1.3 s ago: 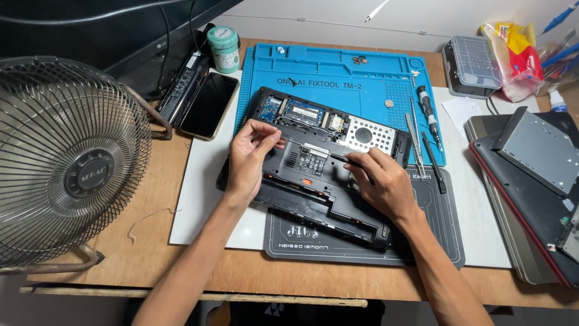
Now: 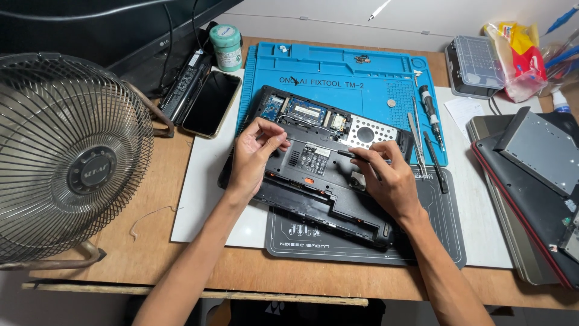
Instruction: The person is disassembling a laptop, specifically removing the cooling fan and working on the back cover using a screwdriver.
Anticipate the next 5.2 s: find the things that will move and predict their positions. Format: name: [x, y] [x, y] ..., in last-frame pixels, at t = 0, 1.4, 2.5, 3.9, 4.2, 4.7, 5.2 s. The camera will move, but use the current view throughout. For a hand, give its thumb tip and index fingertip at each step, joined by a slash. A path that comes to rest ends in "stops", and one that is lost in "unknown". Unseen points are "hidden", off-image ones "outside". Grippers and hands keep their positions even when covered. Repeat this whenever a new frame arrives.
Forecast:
blue and black screwdriver: [347, 155] [449, 231] [460, 235] [465, 229] [462, 227] [460, 226] [458, 220]
left hand: [285, 133]/[282, 131] [363, 242]/[373, 214] [369, 235]/[380, 217] [368, 225]/[375, 196] [368, 225]/[375, 197] [366, 225]/[374, 197] [365, 218]/[370, 197]
right hand: [356, 158]/[353, 151] [455, 235]/[507, 240] [469, 241]/[513, 237] [474, 229]/[527, 238] [468, 229]/[523, 234] [475, 227]/[531, 233] [479, 227]/[513, 224]

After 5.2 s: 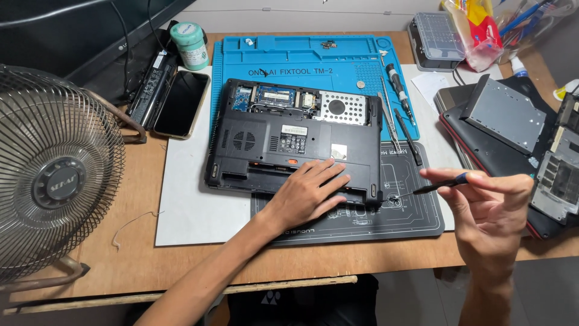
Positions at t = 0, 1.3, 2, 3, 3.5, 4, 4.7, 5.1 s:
blue and black screwdriver: [427, 188] [384, 69] [348, 47] [357, 41] [374, 24] [371, 25] [396, 21] [425, 36]
left hand: [345, 199]/[348, 179] [333, 143]/[343, 109] [329, 97]/[327, 91] [313, 76]/[316, 80] [327, 88]/[320, 90] [327, 90]/[323, 93] [336, 91]/[335, 80] [333, 98]/[333, 94]
right hand: [446, 192]/[475, 184] [389, 49]/[403, 23] [347, 30]/[363, 19] [362, 20]/[373, 4] outside outside outside [433, 12]/outside

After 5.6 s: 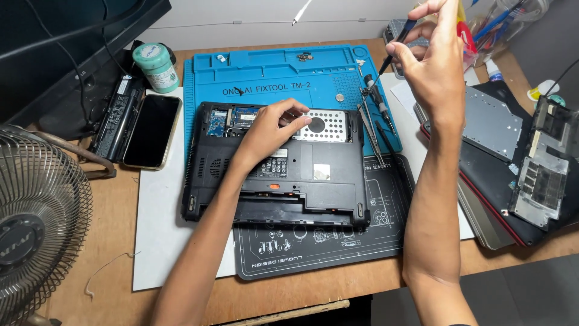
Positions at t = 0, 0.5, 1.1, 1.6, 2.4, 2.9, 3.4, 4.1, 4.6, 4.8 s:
blue and black screwdriver: [387, 62] [387, 65] [382, 66] [382, 69] [382, 69] [381, 71] [377, 72] [384, 74] stops
right hand: [391, 44]/[417, 20] [390, 46]/[422, 21] [388, 40]/[415, 26] [386, 48]/[417, 30] [378, 50]/[413, 29] [380, 51]/[410, 32] [385, 52]/[403, 35] [386, 52]/[417, 35] [392, 54]/[413, 36] [389, 51]/[418, 34]

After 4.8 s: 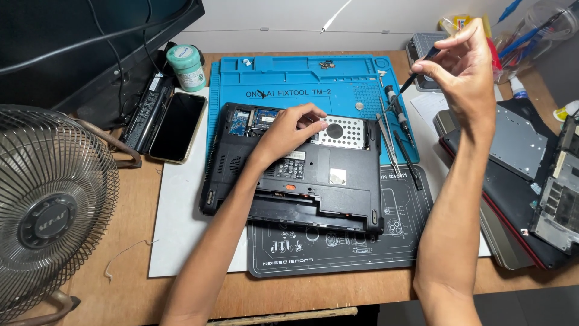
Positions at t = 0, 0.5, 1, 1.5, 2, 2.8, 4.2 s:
blue and black screwdriver: [408, 83] [406, 82] [405, 80] [402, 64] [398, 99] [382, 113] [388, 98]
left hand: [326, 124]/[327, 121] [326, 124]/[327, 121] [308, 110]/[311, 105] [240, 95]/[233, 91] [237, 111]/[222, 115] [231, 111]/[227, 117] [227, 109]/[210, 110]
right hand: [414, 62]/[444, 47] [416, 68]/[440, 48] [412, 60]/[439, 41] [405, 67]/[397, 49] [381, 111]/[395, 113] [363, 119]/[386, 134] [369, 102]/[371, 113]

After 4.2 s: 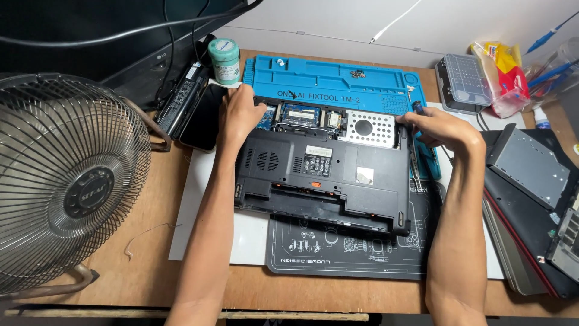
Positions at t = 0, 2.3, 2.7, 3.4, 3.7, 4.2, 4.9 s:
black laptop with open underside: [320, 165] [291, 115] [293, 121] [297, 125] [315, 142] [322, 165] [320, 171]
blue and black screwdriver: [420, 113] outside outside outside [443, 56] [427, 137] [419, 137]
left hand: [259, 106]/[245, 104] [249, 100]/[253, 97] [247, 101]/[248, 110] [247, 102]/[240, 111] [252, 105]/[255, 103] [264, 106]/[255, 96] [269, 109]/[259, 98]
right hand: [401, 115]/[401, 125] outside outside outside [402, 38]/[423, 0] [389, 122]/[397, 128] [380, 139]/[388, 135]

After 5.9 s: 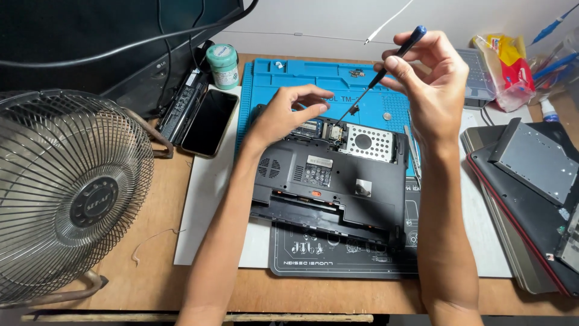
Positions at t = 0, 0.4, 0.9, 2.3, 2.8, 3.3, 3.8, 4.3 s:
blue and black screwdriver: [378, 77] [367, 77] [364, 76] [375, 62] [375, 62] [382, 63] [376, 64] [396, 61]
left hand: [327, 107]/[334, 97] [327, 107]/[335, 102] [327, 102]/[327, 102] [303, 77]/[308, 82] [302, 77]/[307, 84] [305, 80]/[310, 86] [258, 131]/[244, 120] [263, 148]/[249, 142]
right hand: [386, 57]/[404, 48] [378, 56]/[397, 62] [373, 57]/[395, 59] [397, 52]/[418, 48] [398, 52]/[418, 47] [404, 47]/[428, 51] [400, 50]/[419, 42] [424, 44]/[445, 32]

